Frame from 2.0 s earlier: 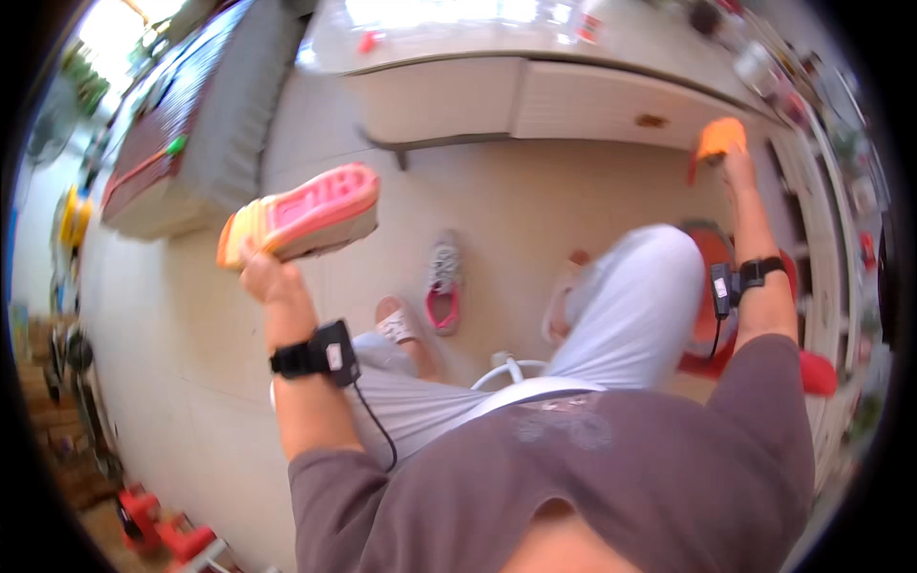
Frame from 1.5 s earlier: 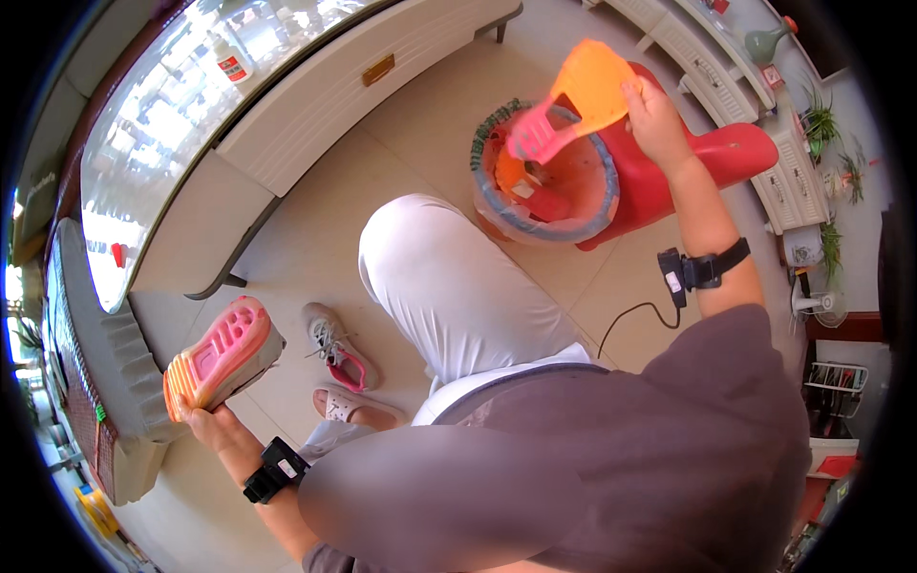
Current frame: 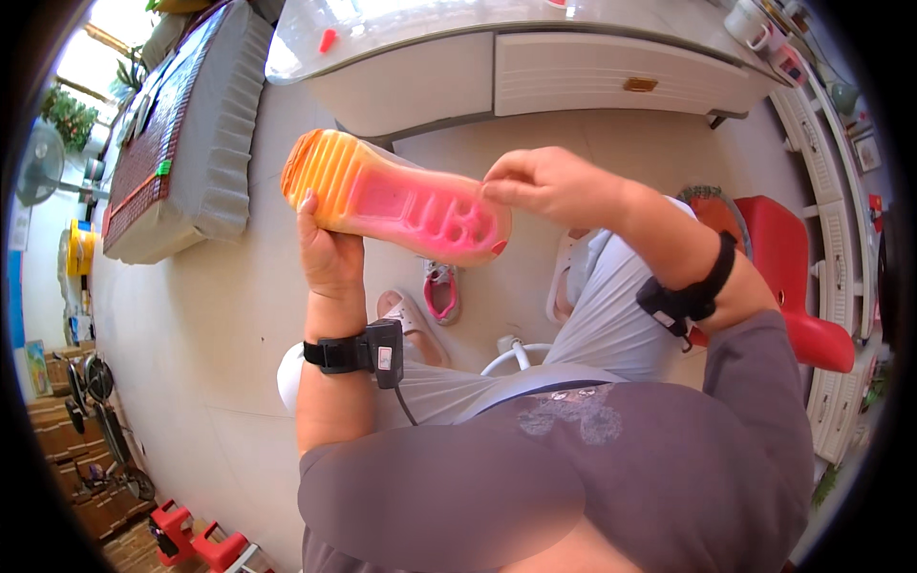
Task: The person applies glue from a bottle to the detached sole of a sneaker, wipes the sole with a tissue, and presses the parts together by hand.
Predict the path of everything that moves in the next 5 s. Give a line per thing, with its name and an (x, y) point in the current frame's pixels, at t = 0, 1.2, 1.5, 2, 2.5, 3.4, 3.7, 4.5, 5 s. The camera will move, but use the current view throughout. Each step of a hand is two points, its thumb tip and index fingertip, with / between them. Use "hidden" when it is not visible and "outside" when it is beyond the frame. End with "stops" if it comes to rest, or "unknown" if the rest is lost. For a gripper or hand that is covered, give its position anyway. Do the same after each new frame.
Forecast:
grey and pink sneaker: (394, 201) (452, 218) (453, 228) (450, 249) (463, 243) (430, 226) (454, 218) (445, 206) (452, 217)
orange rubber sole fragment: hidden hidden hidden hidden (473, 192) (726, 125) hidden hidden hidden
orange rubber toe fragment: (297, 160) (430, 140) (440, 151) (468, 183) (450, 177) (418, 166) (455, 158) (453, 165) (503, 166)
left hand: (306, 193)/(320, 167) (429, 208)/(421, 163) (433, 222)/(427, 172) (453, 239)/(444, 197) (464, 226)/(446, 190) (433, 198)/(417, 180) (463, 199)/(441, 175) (459, 213)/(432, 181) (461, 233)/(446, 187)
right hand: (498, 188)/(501, 189) (573, 165)/(568, 113) (473, 184)/(464, 131) (519, 96)/(522, 94) (484, 198)/(501, 186) (722, 150)/(715, 172) (718, 221)/(727, 226) (466, 191)/(475, 185) (535, 142)/(552, 169)

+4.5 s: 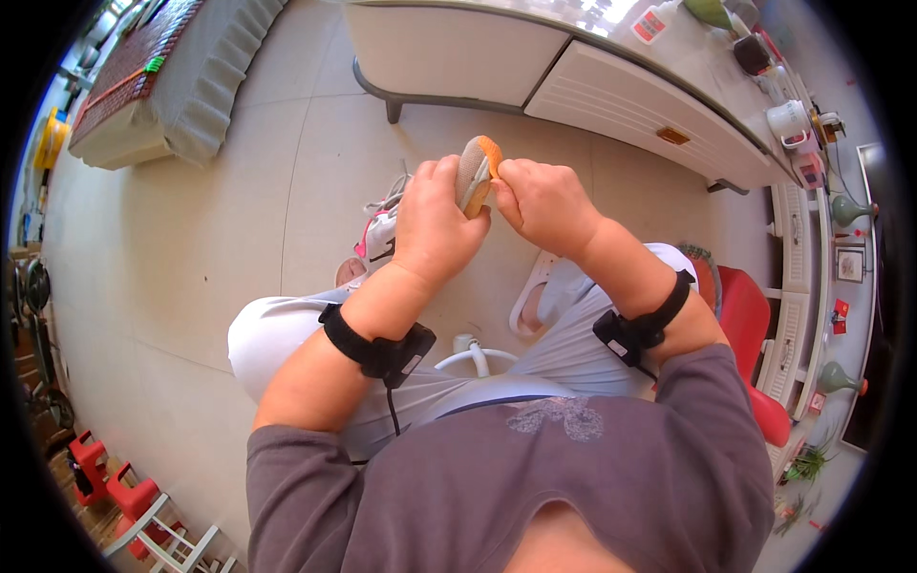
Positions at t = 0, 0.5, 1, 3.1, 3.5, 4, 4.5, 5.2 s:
grey and pink sneaker: (466, 193) (471, 207) (473, 212) (508, 255) (489, 225) (513, 218) (499, 220) (445, 140)
orange rubber toe fragment: (490, 155) (544, 174) (714, 288) hidden hidden hidden hidden hidden
left hand: (477, 205)/(459, 163) (478, 228)/(471, 174) (479, 229)/(477, 171) (498, 287)/(512, 228) (490, 240)/(494, 182) (506, 257)/(518, 208) (496, 254)/(493, 204) (430, 130)/(408, 88)
right hand: (496, 186)/(504, 182) (586, 163)/(590, 193) (723, 288)/(722, 299) (524, 192)/(517, 201) (719, 248)/(720, 242) (572, 222)/(564, 204) (527, 179)/(510, 188) (481, 212)/(513, 115)

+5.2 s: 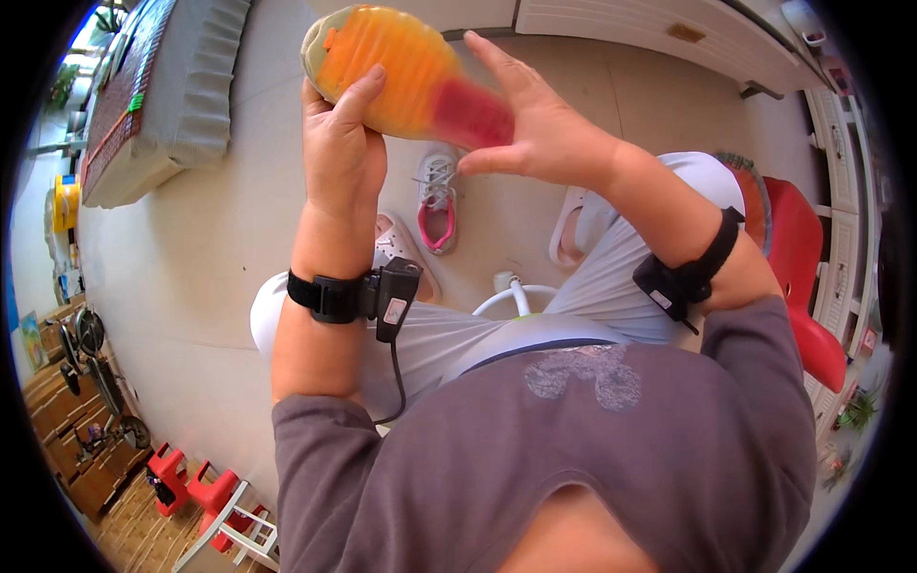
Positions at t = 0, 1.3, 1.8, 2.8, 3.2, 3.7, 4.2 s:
grey and pink sneaker: (408, 79) (473, 158) (522, 120) (522, 171) (457, 134) (495, 122) (506, 170)
left hand: (386, 74)/(356, 40) (427, 89)/(406, 68) (434, 97)/(466, 76) (513, 155)/(527, 130) (407, 89)/(442, 90) (332, 92)/(339, 103) (273, 117)/(287, 114)
right hand: (468, 143)/(480, 35) (510, 129)/(459, 112) (553, 61)/(498, 74) (501, 93)/(498, 66) (499, 127)/(515, 114) (501, 118)/(497, 124) (493, 209)/(505, 199)

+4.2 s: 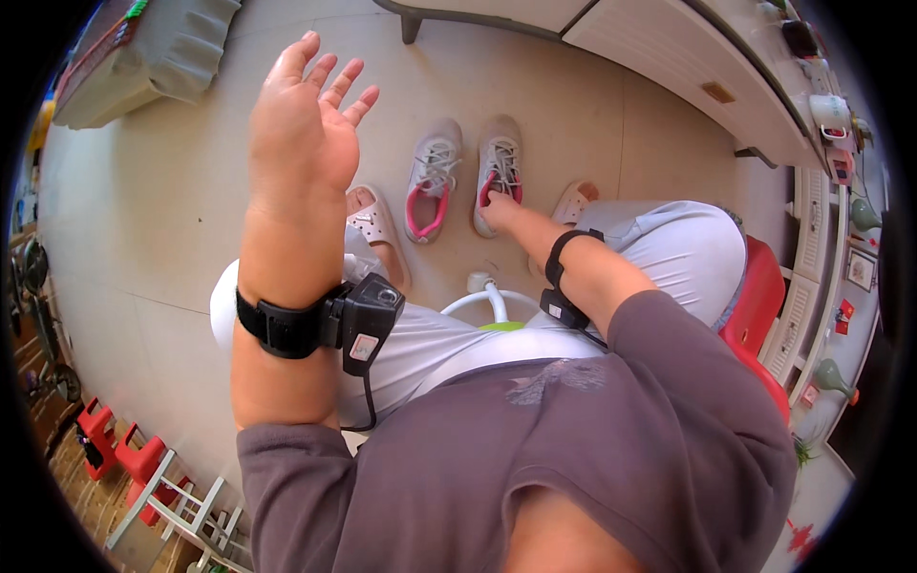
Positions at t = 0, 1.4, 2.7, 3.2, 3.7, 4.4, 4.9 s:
grey and pink sneaker: (499, 169) (423, 96) (496, 155) (531, 121) (527, 120) (431, 147) (424, 151)
grey and pink sneaker: (433, 179) (508, 117) (452, 170) (489, 136) (485, 138) (492, 93) (491, 91)
left hand: (312, 39)/(316, 46) (495, 88)/(483, 62) (327, 40)/(328, 34) (319, 37)/(323, 30) (325, 34)/(332, 28) (284, 23)/(291, 16) unknown
right hand: (477, 205)/(490, 198) (490, 126)/(468, 120) (459, 192)/(483, 183) (510, 148)/(518, 138) (508, 151)/(515, 139) (484, 71)/(442, 73) (497, 66)/(453, 65)

